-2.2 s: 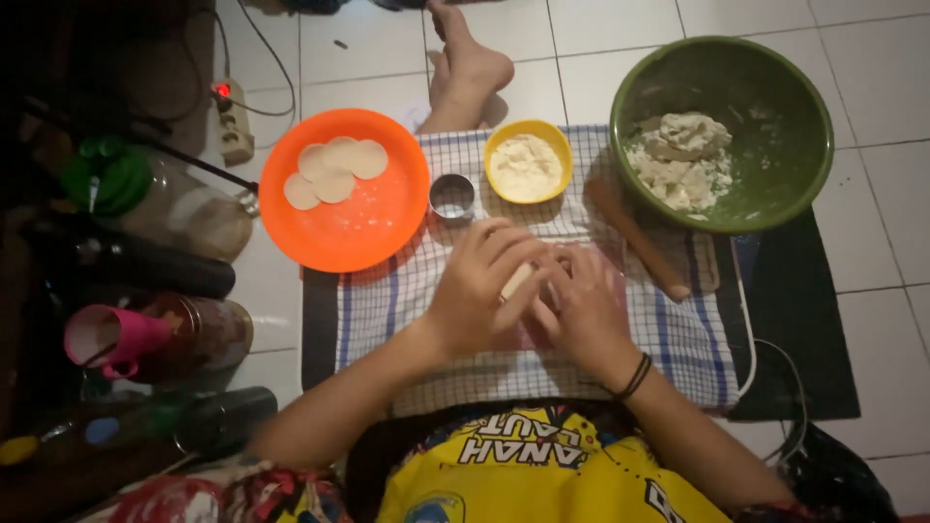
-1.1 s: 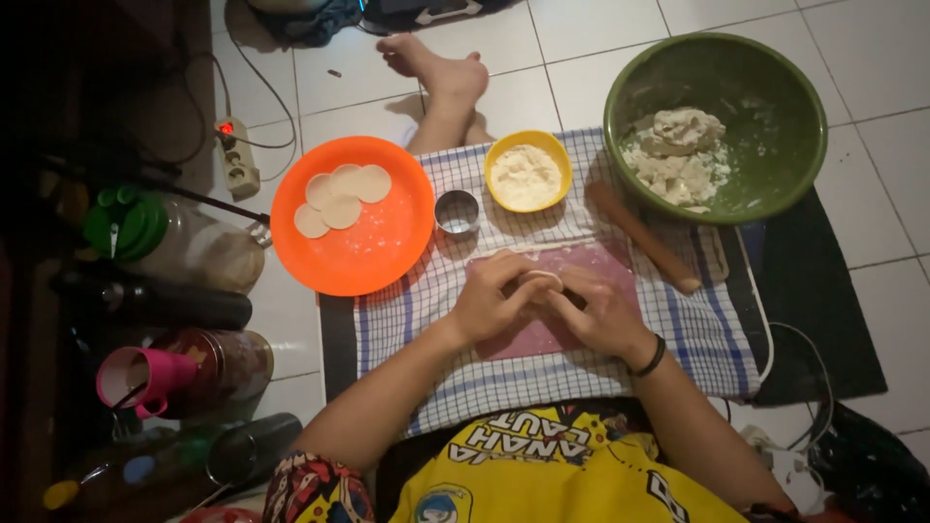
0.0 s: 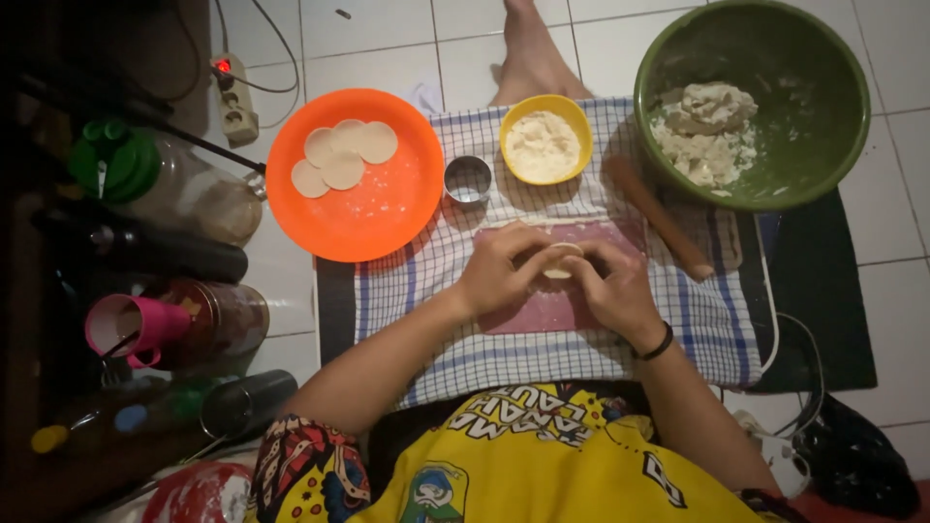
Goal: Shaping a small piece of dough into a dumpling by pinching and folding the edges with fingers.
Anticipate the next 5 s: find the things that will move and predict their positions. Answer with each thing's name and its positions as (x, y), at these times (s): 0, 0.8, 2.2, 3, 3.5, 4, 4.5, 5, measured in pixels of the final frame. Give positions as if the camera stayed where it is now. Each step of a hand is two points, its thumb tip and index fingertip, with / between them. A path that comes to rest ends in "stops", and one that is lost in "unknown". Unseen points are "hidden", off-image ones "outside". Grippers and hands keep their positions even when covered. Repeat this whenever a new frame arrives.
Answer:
small piece of dough (dumpling wrapper): (561, 260) (567, 260) (546, 246) (537, 244) (529, 251) (531, 242) (528, 258) (524, 255)
left hand: (562, 252)/(562, 249) (564, 254)/(564, 249) (547, 241)/(544, 246) (529, 232)/(528, 233) stops
right hand: (562, 259)/(564, 255) (558, 267)/(561, 258) (539, 272)/(553, 278) (532, 249)/(544, 268) (528, 256)/(553, 277) (542, 229)/(556, 260) (524, 254)/(543, 271) (526, 258)/(541, 270)

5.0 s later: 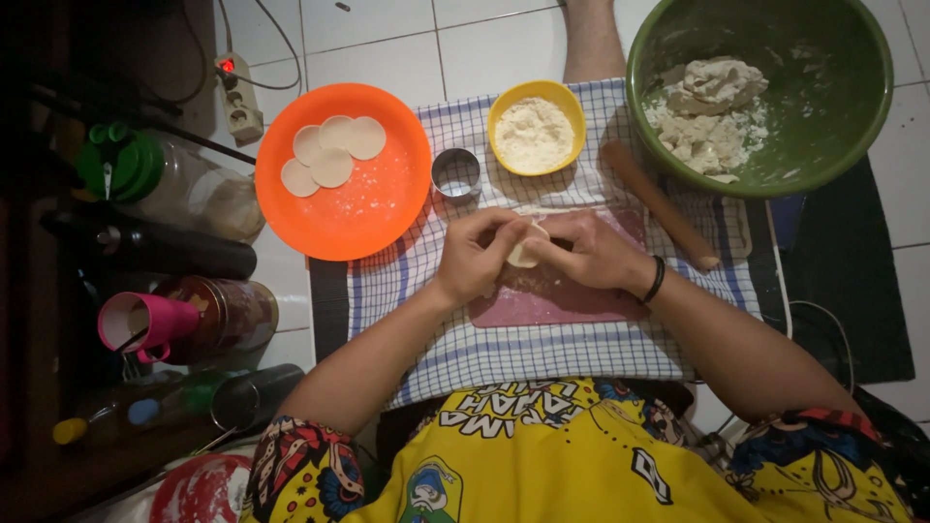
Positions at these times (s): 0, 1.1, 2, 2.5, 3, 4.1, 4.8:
small piece of dough (dumpling wrapper): (526, 245) (527, 231) (534, 231) (528, 233) (528, 227) (521, 234) (528, 227)
right hand: (528, 248)/(544, 261) (529, 242)/(550, 261) (540, 223)/(552, 249) (527, 240)/(545, 255) (536, 226)/(551, 249) (528, 245)/(549, 259) (543, 223)/(551, 243)

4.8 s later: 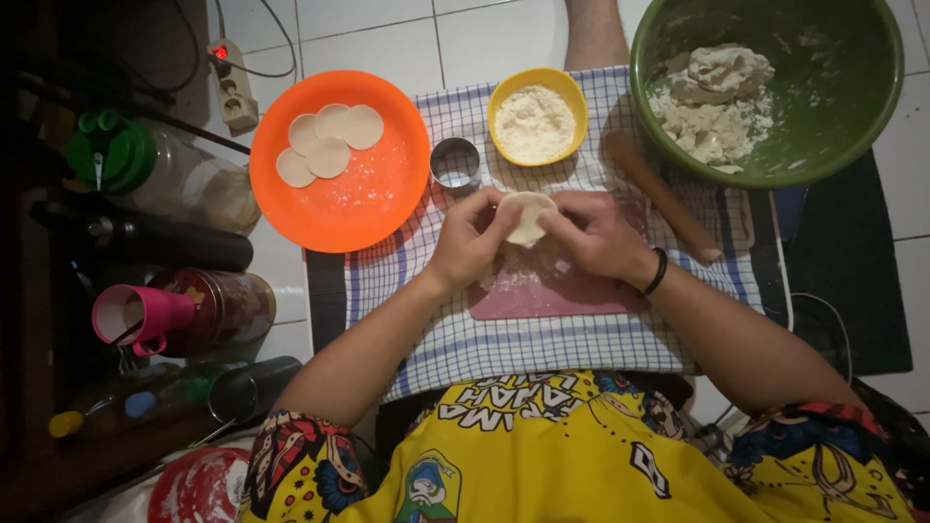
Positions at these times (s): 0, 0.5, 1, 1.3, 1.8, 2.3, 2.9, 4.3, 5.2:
small piece of dough (dumpling wrapper): (526, 218) (522, 216) (534, 222) (526, 215) (524, 217) (532, 208) (537, 197) (520, 224) (524, 234)
left hand: (518, 208)/(522, 218) (518, 209)/(521, 224) (532, 221)/(533, 206) (519, 210)/(522, 203) (521, 216)/(523, 215) (512, 203)/(522, 217) (515, 202)/(521, 203) (520, 216)/(521, 217) (524, 219)/(528, 227)
right hand: (541, 214)/(549, 235) (535, 221)/(544, 239) (540, 217)/(552, 239) (526, 230)/(539, 239) (538, 218)/(547, 239) (528, 224)/(543, 233) (525, 214)/(541, 228) (520, 237)/(541, 251) (533, 229)/(555, 251)

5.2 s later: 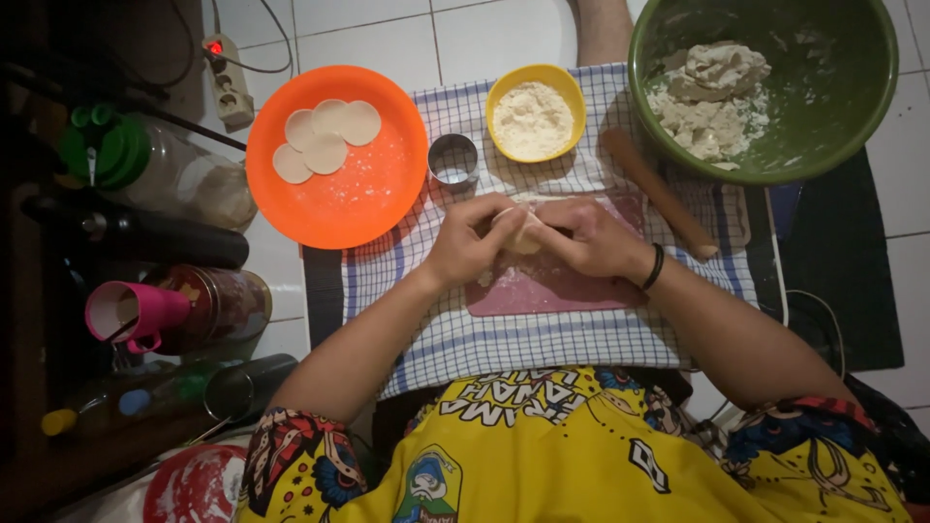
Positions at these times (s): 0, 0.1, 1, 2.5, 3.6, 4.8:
left hand: (522, 216)/(526, 224) (524, 219)/(528, 227) (533, 224)/(531, 224) (527, 226)/(532, 231) (526, 217)/(521, 202) (523, 229)/(530, 226)
right hand: (531, 227)/(552, 249) (528, 228)/(553, 249) (525, 238)/(553, 252) (532, 224)/(559, 250) (527, 232)/(533, 238) (523, 240)/(535, 251)

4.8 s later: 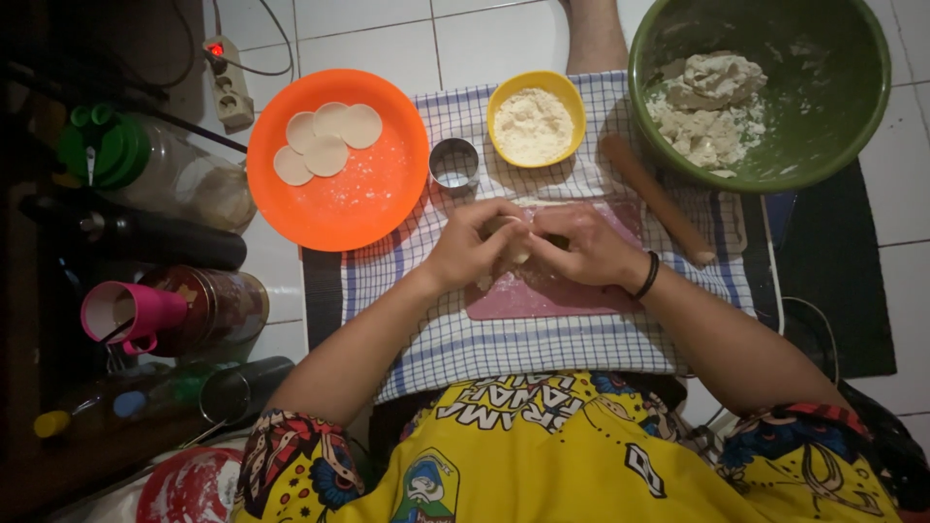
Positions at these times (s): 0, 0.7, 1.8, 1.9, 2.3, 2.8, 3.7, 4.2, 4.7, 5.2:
small piece of dough (dumpling wrapper): (516, 243) (511, 229) (513, 231) (516, 231) (520, 229) (522, 228) (526, 225) (530, 210) (526, 211) (519, 212)
left hand: (523, 230)/(530, 227) (521, 218)/(528, 212) (518, 210)/(528, 208) (518, 210)/(527, 209) (513, 207)/(519, 203) (513, 206)/(522, 209) (527, 216)/(522, 204) (526, 216)/(518, 192) (509, 199)/(516, 189) (514, 204)/(518, 179)
right hand: (523, 241)/(534, 251) (525, 230)/(529, 240) (521, 232)/(532, 244) (524, 231)/(536, 247) (525, 230)/(546, 247) (532, 221)/(554, 244) (539, 206)/(536, 213) (536, 206)/(536, 186) (531, 222)/(530, 211) (531, 216)/(533, 202)

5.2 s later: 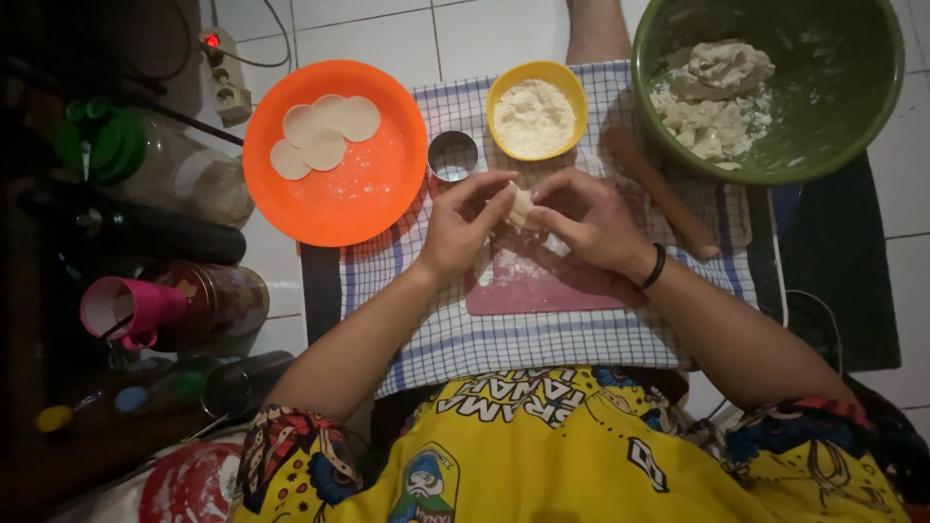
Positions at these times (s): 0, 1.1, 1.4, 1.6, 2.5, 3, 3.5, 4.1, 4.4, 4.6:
left hand: (513, 198)/(517, 173) (532, 217)/(521, 188) (534, 225)/(522, 185) (528, 218)/(520, 191) (519, 200)/(515, 190) (528, 211)/(526, 200) (524, 207)/(525, 203) (541, 225)/(531, 189) (543, 223)/(533, 191) (539, 218)/(531, 190)

